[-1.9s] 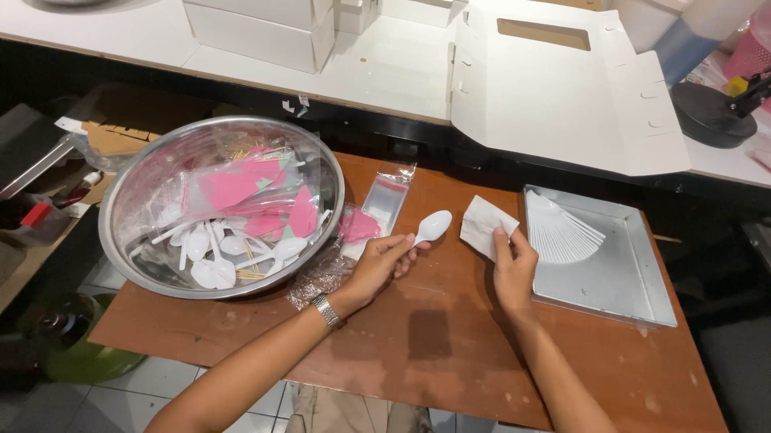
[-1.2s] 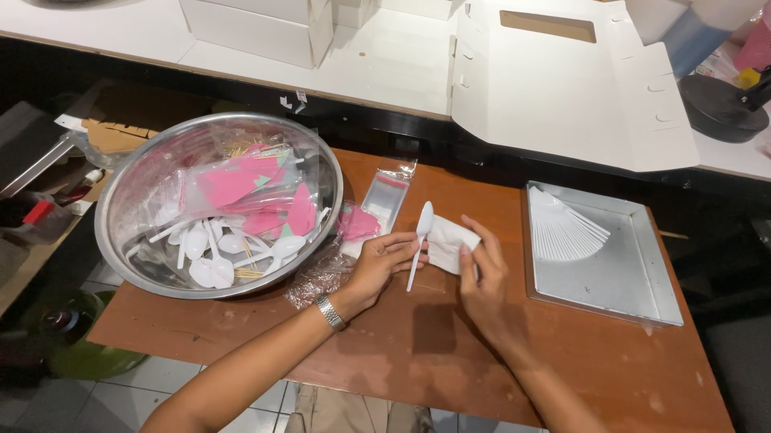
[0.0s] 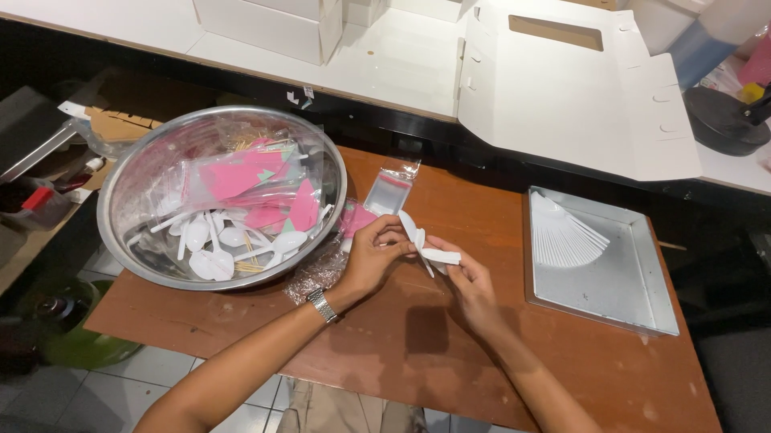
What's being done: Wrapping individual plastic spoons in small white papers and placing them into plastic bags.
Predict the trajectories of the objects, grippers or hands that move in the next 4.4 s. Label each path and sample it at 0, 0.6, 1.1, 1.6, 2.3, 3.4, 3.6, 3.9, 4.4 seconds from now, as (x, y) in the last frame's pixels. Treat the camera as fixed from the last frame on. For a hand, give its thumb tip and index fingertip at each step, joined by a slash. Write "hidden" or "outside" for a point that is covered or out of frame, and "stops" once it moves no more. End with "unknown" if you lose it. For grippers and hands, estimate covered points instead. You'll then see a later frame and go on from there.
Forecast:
white plastic spoon: (417, 243) (398, 225) (410, 231) (396, 220) (390, 214) (411, 234) (403, 229) (407, 239) (420, 229)
folded white tissue paper: (438, 255) (433, 258) (430, 260) (428, 260) (426, 263) (432, 266) (429, 270) (453, 245) (414, 253)
left hand: (419, 245)/(412, 221) (397, 219)/(392, 198) (407, 234)/(407, 217) (401, 226)/(390, 207) (394, 217)/(381, 200) (415, 247)/(412, 234) (406, 233)/(405, 225) (414, 235)/(410, 232) (410, 237)/(419, 233)
right hand: (449, 258)/(433, 234) (448, 257)/(428, 244) (446, 258)/(432, 246) (442, 255)/(427, 240) (438, 257)/(420, 245) (447, 258)/(427, 246) (439, 259)/(420, 249) (477, 243)/(472, 230) (424, 273)/(411, 254)

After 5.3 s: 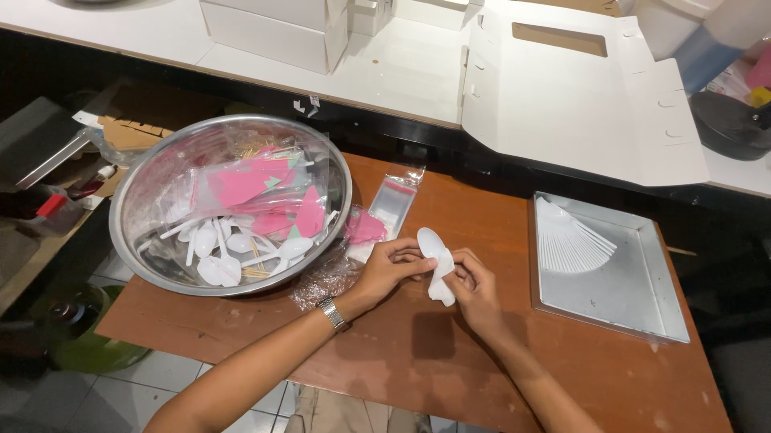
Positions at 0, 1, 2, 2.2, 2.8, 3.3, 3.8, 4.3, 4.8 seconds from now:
white plastic spoon: (435, 254) (423, 242) (438, 251) (435, 251) (435, 270) (509, 236) (591, 208) (584, 210) (579, 216)
folded white tissue paper: (441, 279) (444, 280) (445, 282) (440, 282) (415, 301) (424, 289) stops
left hand: (439, 266)/(436, 250) (432, 256)/(431, 253) (444, 274)/(442, 272) (441, 272)/(440, 269) (443, 287)/(439, 288) (433, 256)/(444, 275) (434, 261)/(444, 277) (430, 262)/(442, 277) (429, 265)/(442, 280)
right hand: (442, 267)/(436, 262) (442, 266)/(441, 269) (446, 263)/(453, 255) (449, 262)/(454, 258) (440, 272)/(437, 269) (518, 236)/(504, 231) (605, 214)/(597, 209) (589, 213)/(584, 206) (584, 215)/(576, 211)

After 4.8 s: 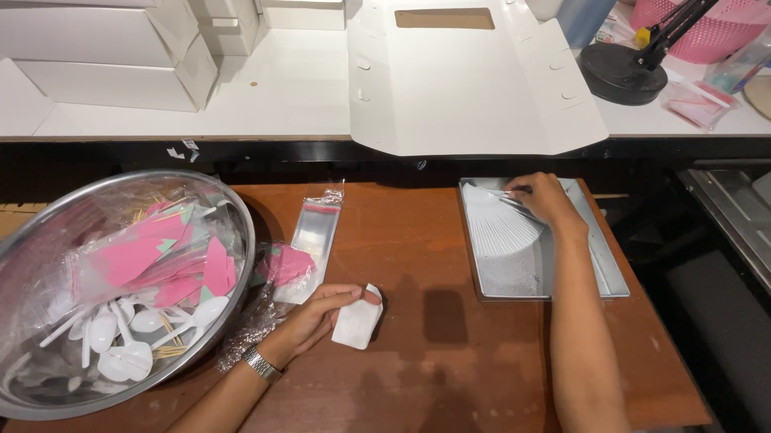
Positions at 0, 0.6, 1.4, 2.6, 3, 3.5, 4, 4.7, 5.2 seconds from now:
right hand: (511, 194)/(503, 191) (506, 196)/(502, 200) (490, 209)/(499, 204) (482, 210)/(487, 200) (484, 205)/(487, 199) (486, 206)/(490, 193) stops

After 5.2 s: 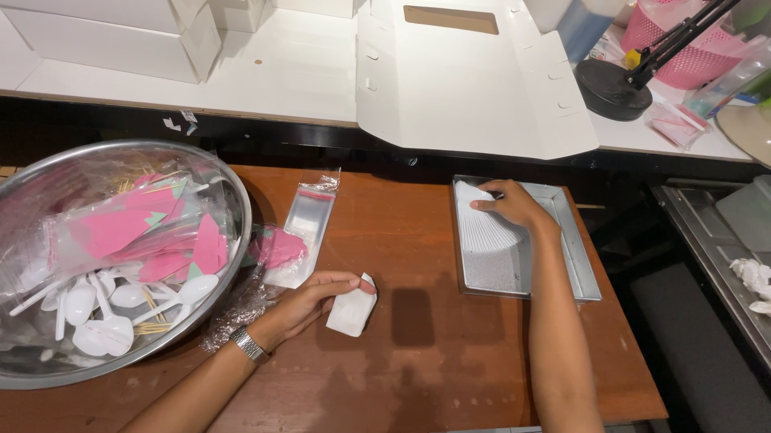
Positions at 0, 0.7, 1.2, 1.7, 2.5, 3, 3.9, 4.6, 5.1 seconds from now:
right hand: (476, 205)/(478, 191) (470, 208)/(477, 186) (471, 207)/(477, 185) (475, 197)/(478, 187) (480, 179)/(479, 185) (481, 178)/(479, 189) (487, 177)/(488, 186) (486, 177)/(488, 185) (487, 188)/(495, 188)

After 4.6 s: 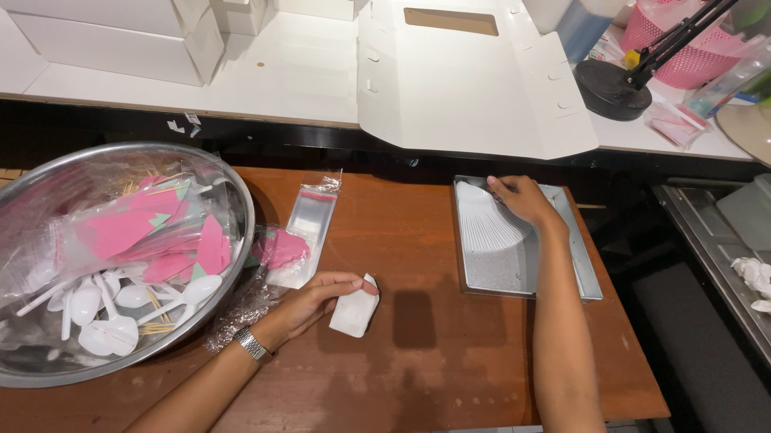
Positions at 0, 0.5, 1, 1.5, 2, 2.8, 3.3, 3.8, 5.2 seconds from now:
white plastic spoon: hidden hidden hidden hidden hidden hidden hidden (116, 234) (339, 263)
folded white tissue paper: (354, 309) (358, 306) (347, 277) (349, 272) (353, 263) (393, 244) (391, 249) (390, 248) (353, 249)
left hand: (360, 282)/(374, 291) (365, 296)/(373, 284) (353, 275)/(349, 244) (364, 279)/(351, 276) (345, 253)/(348, 250) (296, 300)/(312, 288) (121, 288)/(116, 291) (113, 256)/(94, 269) (349, 257)/(359, 259)
right hand: (486, 178)/(488, 186) (488, 189)/(495, 189) (378, 237)/(390, 258) (372, 264)/(367, 240) (377, 266)/(378, 230) (405, 236)/(402, 235) (400, 241)/(394, 234) (400, 240)/(393, 235) (357, 276)/(341, 252)

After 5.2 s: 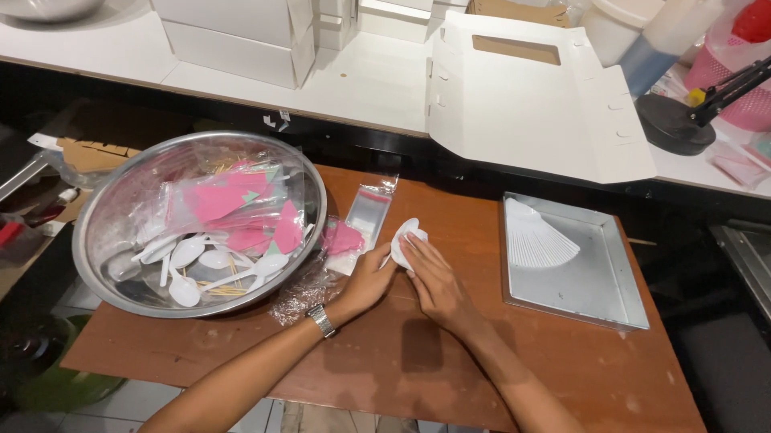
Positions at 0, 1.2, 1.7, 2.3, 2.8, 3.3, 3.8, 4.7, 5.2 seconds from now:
white plastic spoon: (389, 257) (400, 264) (394, 256) (395, 259) (399, 251) (397, 243) (391, 266) (396, 262) (389, 262)
folded white tissue paper: (407, 243) (418, 250) (411, 249) (410, 244) (416, 237) (456, 225) (409, 250) stops
left hand: (399, 253)/(408, 256) (402, 266)/(409, 280) (397, 261)/(401, 274) (399, 260)/(405, 273) (400, 256)/(406, 269) (397, 252)/(399, 267) (400, 259)/(407, 276) (401, 263)/(405, 277) (400, 257)/(401, 272)
right hand: (408, 268)/(397, 244) (433, 259)/(420, 234) (425, 268)/(410, 243) (420, 261)/(407, 240) (431, 256)/(419, 233) (468, 240)/(460, 223) (421, 266)/(406, 244) stops

